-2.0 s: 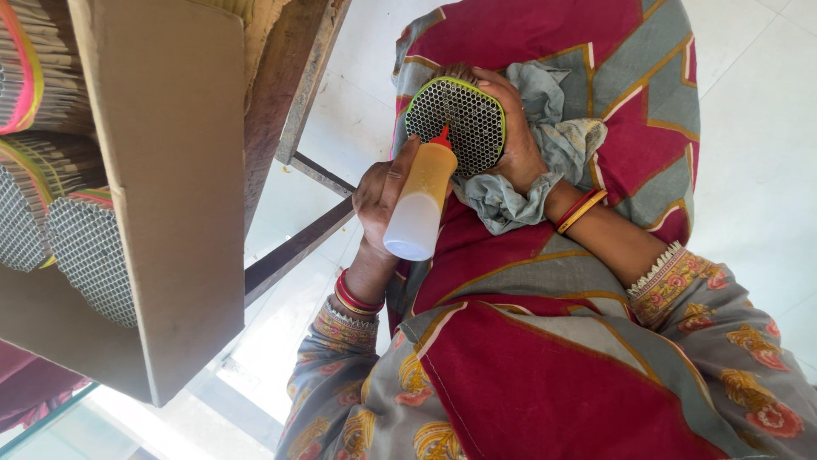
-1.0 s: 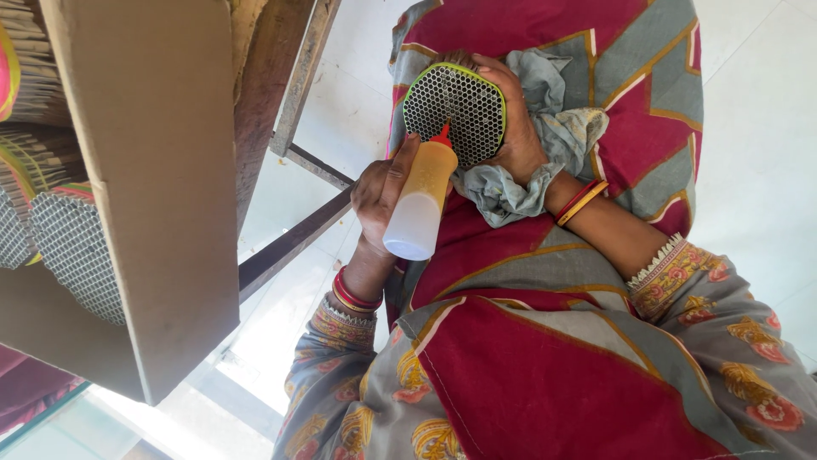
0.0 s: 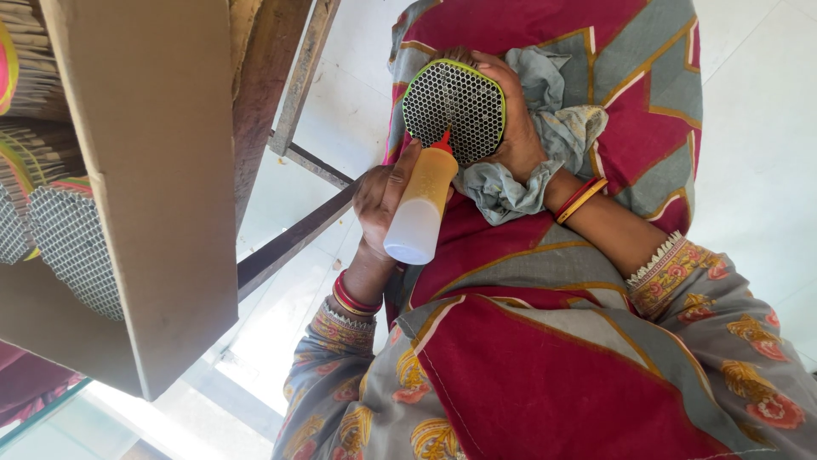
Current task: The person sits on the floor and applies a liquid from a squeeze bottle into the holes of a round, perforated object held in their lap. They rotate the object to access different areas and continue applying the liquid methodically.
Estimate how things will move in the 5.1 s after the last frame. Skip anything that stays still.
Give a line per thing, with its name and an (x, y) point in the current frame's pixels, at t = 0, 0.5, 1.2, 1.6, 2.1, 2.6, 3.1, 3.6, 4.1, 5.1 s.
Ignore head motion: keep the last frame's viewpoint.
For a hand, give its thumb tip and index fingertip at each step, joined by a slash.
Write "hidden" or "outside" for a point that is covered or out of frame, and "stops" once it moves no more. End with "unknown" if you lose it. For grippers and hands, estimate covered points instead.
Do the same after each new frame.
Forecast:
squeeze bottle with red nozzle: (423, 203) (424, 206) (420, 215) (419, 216) (420, 221) (421, 223) (421, 226) (425, 229) (419, 222) (363, 168)
round bundle of cones with green band: (454, 109) (455, 107) (453, 106) (452, 105) (452, 103) (453, 100) (453, 99) (454, 99) (453, 103) (511, 86)
left hand: (448, 181)/(412, 142) (449, 184)/(414, 146) (449, 194)/(412, 154) (448, 193)/(412, 160) (447, 198)/(414, 163) (449, 202)/(413, 164) (445, 204)/(414, 166) (441, 206)/(418, 170) (449, 202)/(414, 164) (365, 164)/(394, 150)
right hand: (454, 157)/(482, 68) (454, 158)/(484, 66) (452, 157)/(482, 61) (452, 157)/(480, 61) (450, 155)/(482, 59) (451, 155)/(486, 60) (451, 152)/(485, 57) (452, 156)/(488, 56) (451, 155)/(485, 60) (483, 152)/(568, 34)

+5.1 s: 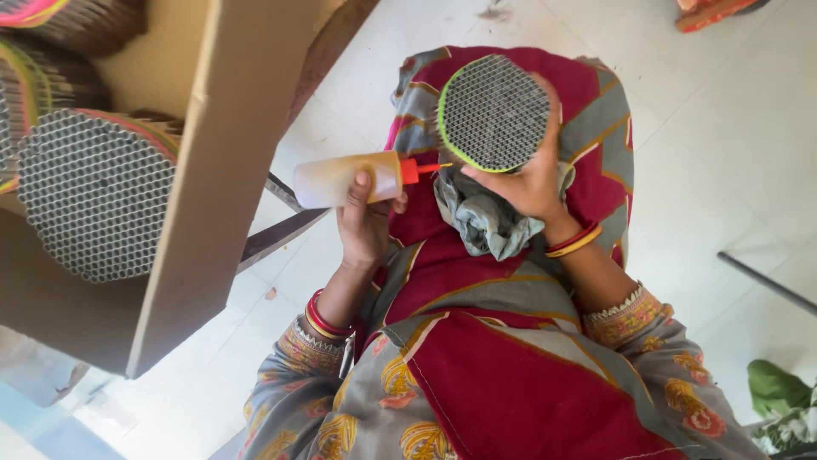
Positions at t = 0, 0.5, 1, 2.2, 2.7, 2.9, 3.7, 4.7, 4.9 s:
squeeze bottle with red nozzle: (357, 179) (411, 169) (435, 118) (348, 116) (357, 94) (377, 163) (340, 133) (430, 118) (432, 118)
round bundle of cones with green band: (494, 114) outside outside outside outside outside (470, 76) (474, 84) (473, 82)
crumpled grey rag: (492, 217) (492, 217) (496, 203) (440, 135) (445, 196) (465, 193) stops
left hand: (361, 174)/(386, 165) (402, 156)/(436, 173) (430, 106)/(462, 127) (349, 113)/(389, 86) (345, 87)/(391, 93) (368, 154)/(405, 160) (338, 131)/(384, 110) (461, 101)/(435, 56) (463, 104)/(428, 52)

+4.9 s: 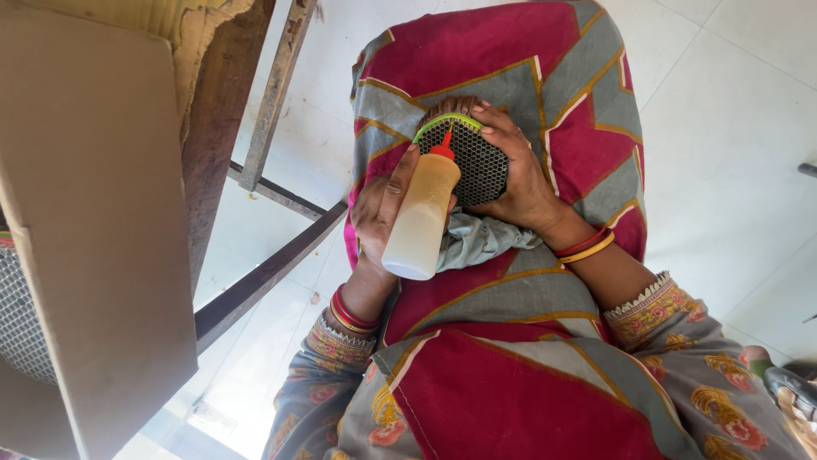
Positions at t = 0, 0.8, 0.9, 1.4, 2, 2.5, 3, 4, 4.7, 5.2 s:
round bundle of cones with green band: (465, 156) (461, 151) (460, 151) (460, 146) (461, 143) (460, 139) (467, 134) (466, 131) stops
right hand: (456, 199)/(482, 133) (454, 197)/(481, 127) (453, 197)/(481, 128) (452, 195)/(481, 120) (451, 193)/(483, 117) (448, 190)/(487, 113) (448, 181)/(497, 107) (448, 182)/(496, 103) (447, 178)/(501, 100) (445, 178)/(503, 97)

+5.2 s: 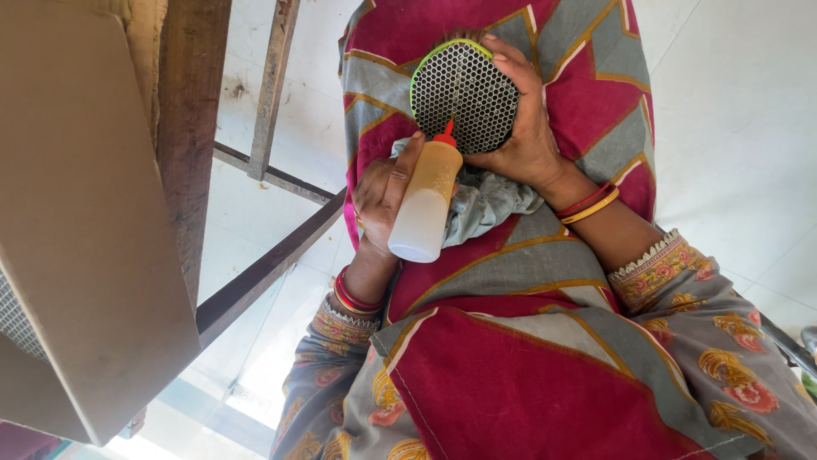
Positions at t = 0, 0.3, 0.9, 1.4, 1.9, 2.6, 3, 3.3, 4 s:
squeeze bottle with red nozzle: (426, 198) (424, 204) (428, 203) (427, 206) (427, 208) (427, 208) (428, 212) (424, 217) (422, 215)
round bundle of cones with green band: (465, 96) (467, 94) (470, 90) (471, 86) stops
left hand: (456, 179)/(415, 135) (456, 184)/(417, 139) (455, 184)/(418, 140) (458, 188)/(418, 143) (456, 187)/(419, 144) (456, 190)/(418, 148) (456, 192)/(416, 150) (455, 199)/(418, 156) (454, 198)/(422, 154)
right hand: (446, 154)/(498, 60) (447, 151)/(500, 60) (450, 148)/(505, 55) (452, 144)/(509, 50) (451, 142)/(510, 48) stops

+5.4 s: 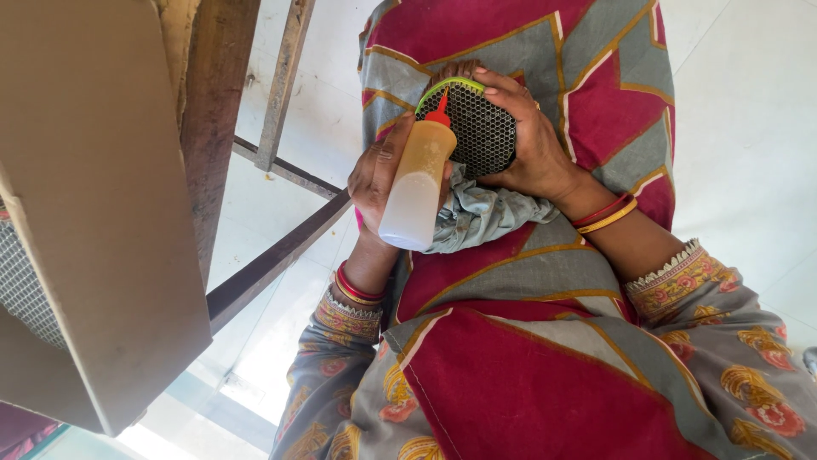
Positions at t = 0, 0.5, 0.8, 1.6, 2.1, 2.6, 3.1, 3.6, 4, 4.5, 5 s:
squeeze bottle with red nozzle: (419, 183) (421, 188) (422, 185) (425, 194) (425, 195) (425, 195) (428, 198) (434, 194) (425, 168) (410, 263) (415, 207)
round bundle of cones with green band: (468, 124) (468, 122) (468, 122) (468, 121) (467, 119) (467, 117) (469, 115) (474, 107) (469, 63) (463, 130) (452, 117)
left hand: (448, 158)/(407, 116) (451, 161)/(411, 121) (450, 157)/(412, 121) (454, 169)/(415, 128) (454, 170)/(416, 132) (454, 172)/(417, 133) (454, 175)/(421, 136) (461, 172)/(423, 129) (457, 145)/(412, 93) (446, 222)/(390, 176) (442, 183)/(396, 148)
right hand: (465, 174)/(487, 96) (465, 174)/(487, 95) (464, 174)/(487, 94) (463, 171)/(489, 91) (463, 170)/(490, 88) (463, 170)/(491, 85) (464, 166)/(494, 81) (463, 160)/(501, 74) (456, 123)/(508, 23) (436, 199)/(512, 81) (447, 167)/(478, 82)

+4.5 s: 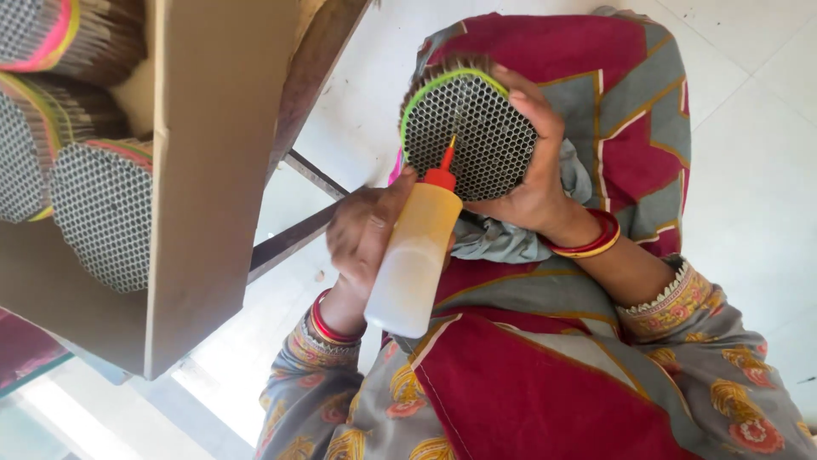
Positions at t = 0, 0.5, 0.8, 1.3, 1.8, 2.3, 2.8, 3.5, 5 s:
squeeze bottle with red nozzle: (415, 254) (416, 208) (417, 213) (418, 217) (419, 220) stops
round bundle of cones with green band: (467, 133) (451, 128) (451, 125) (451, 123) (453, 123) (454, 122) (455, 120) (452, 126) (454, 118)
left hand: (449, 218)/(401, 170) (441, 187)/(401, 151) (441, 193)/(401, 156) (445, 196)/(404, 160) (445, 199)/(406, 163) (447, 200)/(407, 163) (447, 203)/(408, 167) (444, 197)/(403, 160) (439, 205)/(408, 168)
right hand: (438, 198)/(515, 90) (444, 176)/(477, 96) (445, 178)/(477, 95) (445, 178)/(476, 96) (445, 176)/(479, 94) (446, 175)/(481, 92) (446, 173)/(483, 90) (447, 178)/(478, 98) (450, 171)/(481, 88)

